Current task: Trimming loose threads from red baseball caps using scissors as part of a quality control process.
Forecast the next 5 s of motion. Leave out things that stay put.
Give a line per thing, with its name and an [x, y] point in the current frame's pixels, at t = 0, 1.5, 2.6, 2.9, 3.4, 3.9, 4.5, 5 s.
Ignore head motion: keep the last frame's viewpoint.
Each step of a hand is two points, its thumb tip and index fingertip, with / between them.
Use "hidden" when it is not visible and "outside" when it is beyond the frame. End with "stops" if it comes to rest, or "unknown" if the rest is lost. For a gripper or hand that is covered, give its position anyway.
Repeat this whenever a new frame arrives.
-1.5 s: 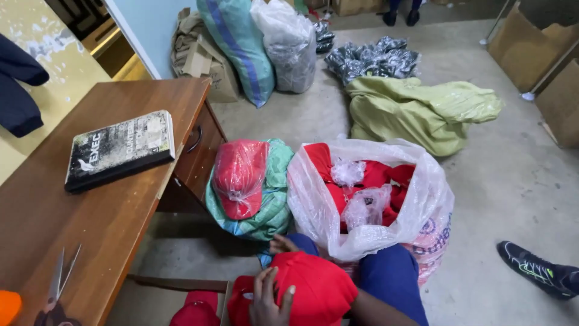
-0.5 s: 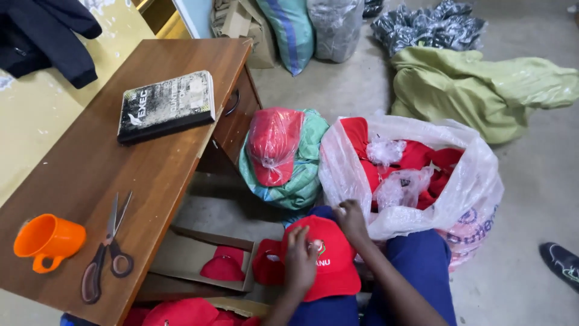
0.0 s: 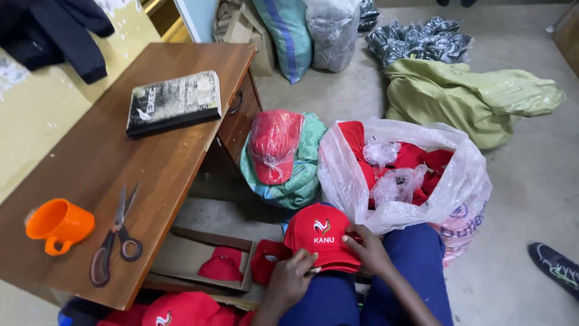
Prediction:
red KANU baseball cap: [321, 237] [332, 210] [321, 232] [319, 235] [321, 235] stops
small purple thread snips: hidden hidden [313, 242] [310, 249] [314, 249] [317, 246] [308, 243] [320, 253]
left hand: [319, 269]/[317, 253] [315, 248]/[315, 247] [310, 251]/[311, 228] [313, 256]/[318, 238] [320, 251]/[318, 239] [324, 251]/[322, 237] [320, 248]/[322, 237] [323, 256]/[323, 242]
right hand: [345, 238]/[345, 229] [339, 244]/[339, 226] [348, 241]/[329, 220] [343, 245]/[327, 230] [342, 246]/[327, 230] [342, 247]/[329, 231] [344, 247]/[331, 230] [348, 237]/[331, 223]

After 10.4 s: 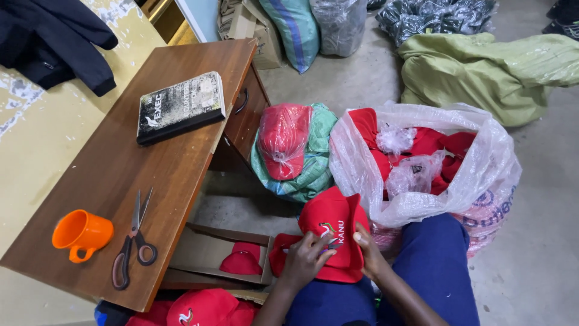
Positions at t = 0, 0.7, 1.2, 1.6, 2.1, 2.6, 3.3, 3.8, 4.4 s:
small purple thread snips: [329, 244] [325, 241] [322, 240] [316, 230] [315, 228] [315, 228] [317, 228] stops
left hand: [334, 252]/[331, 234] [306, 227]/[312, 220] [318, 246]/[323, 228] [314, 240]/[324, 223] [315, 238]/[325, 223] [316, 235]/[325, 223] [317, 232]/[329, 227] [314, 234]/[327, 226] [315, 233]/[322, 220]

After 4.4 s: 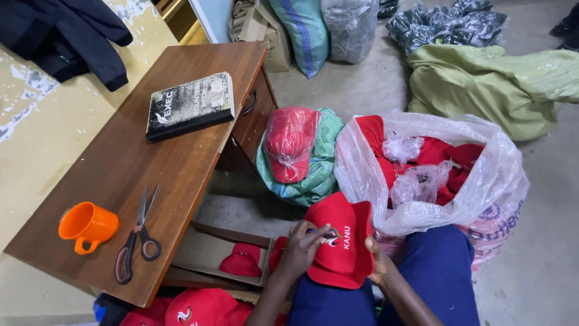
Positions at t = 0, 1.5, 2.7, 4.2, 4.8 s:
red KANU baseball cap: [339, 240] [335, 241] [336, 240] [260, 259] [194, 316]
small purple thread snips: [326, 233] [315, 238] [316, 234] hidden hidden
left hand: [321, 239]/[329, 226] [312, 241]/[315, 227] [311, 241]/[316, 227] [242, 244]/[248, 242] [194, 299]/[207, 270]
right hand: [363, 240]/[344, 227] [360, 247]/[341, 225] [360, 245]/[341, 229] [345, 254]/[344, 244] [338, 270]/[330, 252]

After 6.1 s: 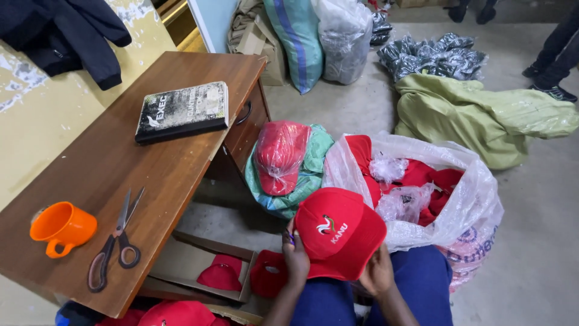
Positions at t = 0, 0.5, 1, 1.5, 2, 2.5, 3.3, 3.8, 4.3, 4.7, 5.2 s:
red KANU baseball cap: [338, 232] [335, 239] [324, 249] stops
small purple thread snips: [292, 239] [285, 240] [309, 253] [306, 253] stops
left hand: [296, 231]/[296, 216] [298, 238]/[282, 216] [311, 252]/[309, 230] [300, 260]/[304, 237] [298, 260]/[302, 239] [297, 258]/[302, 238] [294, 257]/[303, 238] stops
right hand: [383, 239]/[361, 227] [365, 247]/[348, 227] [343, 260]/[325, 238] [340, 266]/[328, 239] [337, 270]/[328, 241] [338, 270]/[328, 240] [337, 274]/[327, 240] [338, 278]/[328, 244] [337, 279]/[324, 248] [339, 279]/[324, 247] [340, 277]/[327, 244]

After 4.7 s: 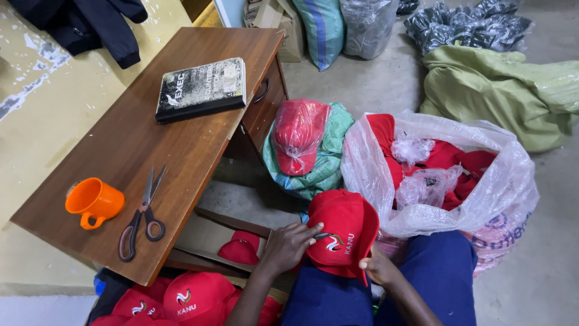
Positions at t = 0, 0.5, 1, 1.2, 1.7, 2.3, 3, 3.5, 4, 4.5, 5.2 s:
small purple thread snips: [320, 235] [322, 234] [322, 232] [337, 246] [339, 244] stops
left hand: [313, 241]/[322, 224] [310, 239]/[323, 223] [318, 240]/[322, 220] [333, 252]/[337, 233] [333, 250]/[338, 232] [330, 248]/[340, 232] stops
right hand: [358, 263]/[342, 230] [358, 261]/[346, 227] [366, 246]/[347, 221] [367, 242]/[346, 222] [363, 240]/[353, 236] [362, 242]/[349, 232] [366, 241]/[349, 226] stops

